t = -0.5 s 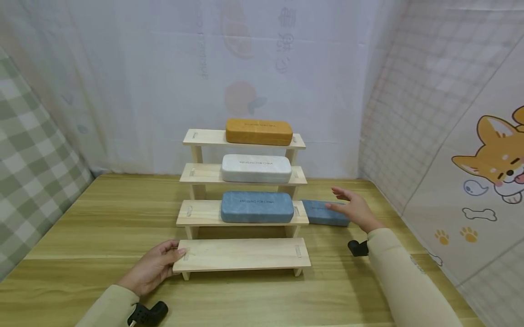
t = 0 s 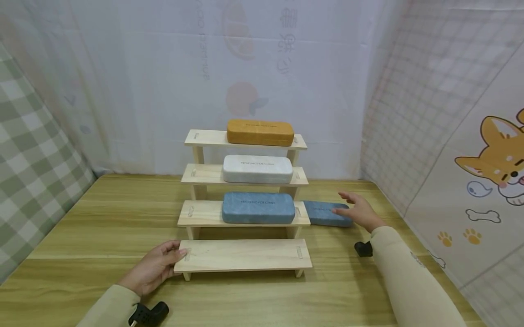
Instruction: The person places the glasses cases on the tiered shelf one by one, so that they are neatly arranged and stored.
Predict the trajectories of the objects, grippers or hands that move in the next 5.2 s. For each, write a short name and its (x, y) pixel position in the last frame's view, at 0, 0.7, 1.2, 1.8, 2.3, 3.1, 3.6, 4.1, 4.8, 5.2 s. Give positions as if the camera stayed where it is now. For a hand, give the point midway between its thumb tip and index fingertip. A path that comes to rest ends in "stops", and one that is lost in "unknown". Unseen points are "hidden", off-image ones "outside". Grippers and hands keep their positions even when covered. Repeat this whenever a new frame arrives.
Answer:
blue glasses case: (326, 213) (326, 213) (327, 214) (327, 214) (327, 214) (334, 212) (348, 211) (350, 213) (342, 230) (328, 241)
right hand: (341, 201) (345, 208) (348, 213) (346, 215) (346, 216) (355, 213) (373, 213) (377, 215) (370, 231) (356, 240)

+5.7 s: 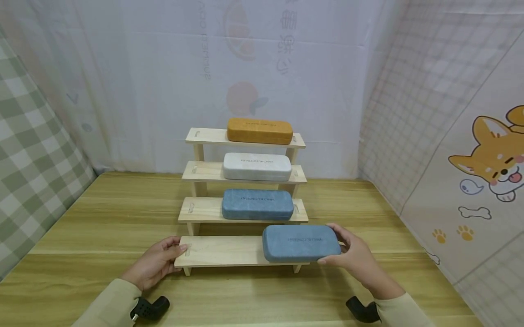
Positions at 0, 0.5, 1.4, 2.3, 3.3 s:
blue glasses case: (301, 243) (282, 246) (260, 245) stops
right hand: (327, 241) (309, 244) (285, 242) (282, 244) (288, 241)

